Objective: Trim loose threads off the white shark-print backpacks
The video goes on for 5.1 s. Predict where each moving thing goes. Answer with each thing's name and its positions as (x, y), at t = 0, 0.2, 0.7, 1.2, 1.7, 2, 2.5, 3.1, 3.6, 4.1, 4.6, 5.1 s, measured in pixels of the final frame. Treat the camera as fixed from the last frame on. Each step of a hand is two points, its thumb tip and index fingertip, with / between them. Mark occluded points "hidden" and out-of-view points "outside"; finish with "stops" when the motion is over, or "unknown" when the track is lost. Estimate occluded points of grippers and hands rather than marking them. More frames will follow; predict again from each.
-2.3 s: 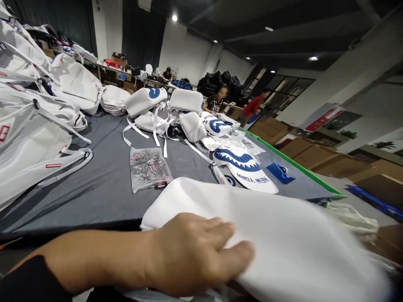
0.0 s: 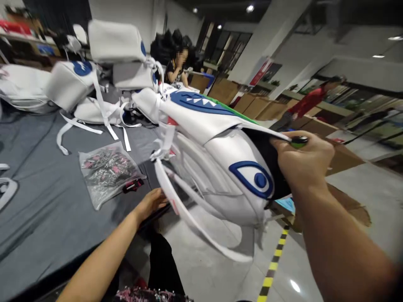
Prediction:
white shark-print backpack: (214, 159) (200, 203) outside (82, 280) (78, 272) (74, 267) (78, 262) (78, 263) (74, 273) (67, 283) (72, 281) (61, 271)
green pen-shaped trimming tool: (296, 140) outside (141, 262) (181, 230) (121, 223) (119, 220) (119, 221) (116, 244) (90, 231) (97, 222) (76, 225) (111, 210)
left hand: (159, 188)/(167, 192) (152, 209)/(168, 215) unknown
right hand: (273, 140)/(275, 137) (321, 220)/(309, 211) (132, 264)/(137, 261) (179, 228)/(167, 216) (116, 227)/(110, 219) (114, 227)/(109, 218) (113, 228)/(110, 220) (109, 235)/(102, 233) (95, 221)/(94, 223) (100, 221)/(90, 223) (71, 213)/(79, 215) (84, 215)/(93, 206)

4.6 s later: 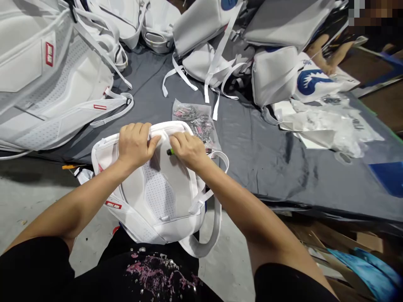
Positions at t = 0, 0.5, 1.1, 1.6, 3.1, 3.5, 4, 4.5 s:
white shark-print backpack: (151, 185) (155, 174) (155, 166) (153, 163) (150, 157) (150, 156) (149, 164) (147, 168)
green pen-shaped trimming tool: (171, 152) (225, 157) (221, 181) (212, 188) (214, 183) (212, 184) (208, 188) (209, 190)
left hand: (159, 136)/(151, 130) (170, 149)/(172, 137) (188, 182)/(183, 182) (186, 180)/(185, 182) (186, 179)/(183, 181) (186, 179)/(183, 181) (183, 178)/(183, 182) (182, 178)/(183, 182)
right hand: (176, 140)/(173, 146) (212, 144)/(200, 143) (208, 170)/(204, 177) (199, 176)/(198, 183) (197, 173)/(196, 179) (197, 172)/(196, 179) (195, 175)/(195, 179) (194, 177)/(193, 180)

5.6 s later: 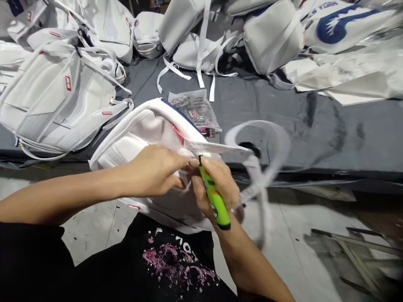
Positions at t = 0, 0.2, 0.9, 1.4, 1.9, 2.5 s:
white shark-print backpack: (157, 164) (195, 183) (185, 183) (182, 178) stops
green pen-shaped trimming tool: (213, 195) (206, 175) (193, 180) (194, 175) (205, 158) (194, 159)
left hand: (181, 176)/(179, 170) (185, 169)/(186, 168) (180, 157)/(195, 133) (180, 153)/(194, 132) (185, 154)/(193, 132) (183, 151)/(189, 132)
right hand: (196, 175)/(202, 157) (193, 169)/(191, 155) (184, 172)/(181, 161) (185, 170)/(184, 159) (192, 155)/(198, 155) (188, 162)/(182, 158)

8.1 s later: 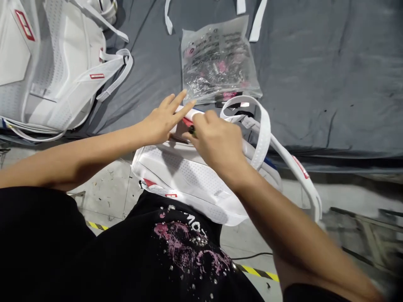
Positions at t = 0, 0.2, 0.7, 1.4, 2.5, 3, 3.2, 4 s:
green pen-shaped trimming tool: (191, 130) (191, 131) (193, 135) (195, 140) (181, 146) (178, 145) (184, 144) (179, 144)
left hand: (171, 134)/(193, 102) (171, 133)/(183, 95) (174, 134)/(186, 99) (170, 136)/(185, 100) (170, 135)/(186, 99) (171, 135)/(185, 99) stops
right hand: (191, 131)/(189, 125) (178, 122)/(176, 123) (178, 125)/(174, 124) (188, 141)/(187, 135) (176, 145)/(170, 141) (177, 146)/(168, 140) stops

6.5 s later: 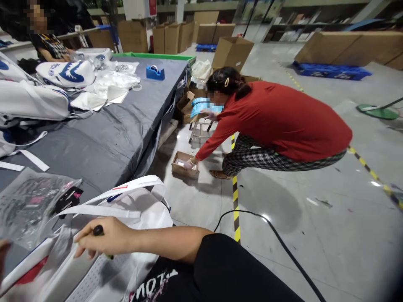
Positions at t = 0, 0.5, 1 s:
white shark-print backpack: (94, 247) outside outside
green pen-shaped trimming tool: (103, 239) (110, 270) (79, 290)
right hand: (75, 253)/(76, 250) (66, 281)/(78, 284) outside

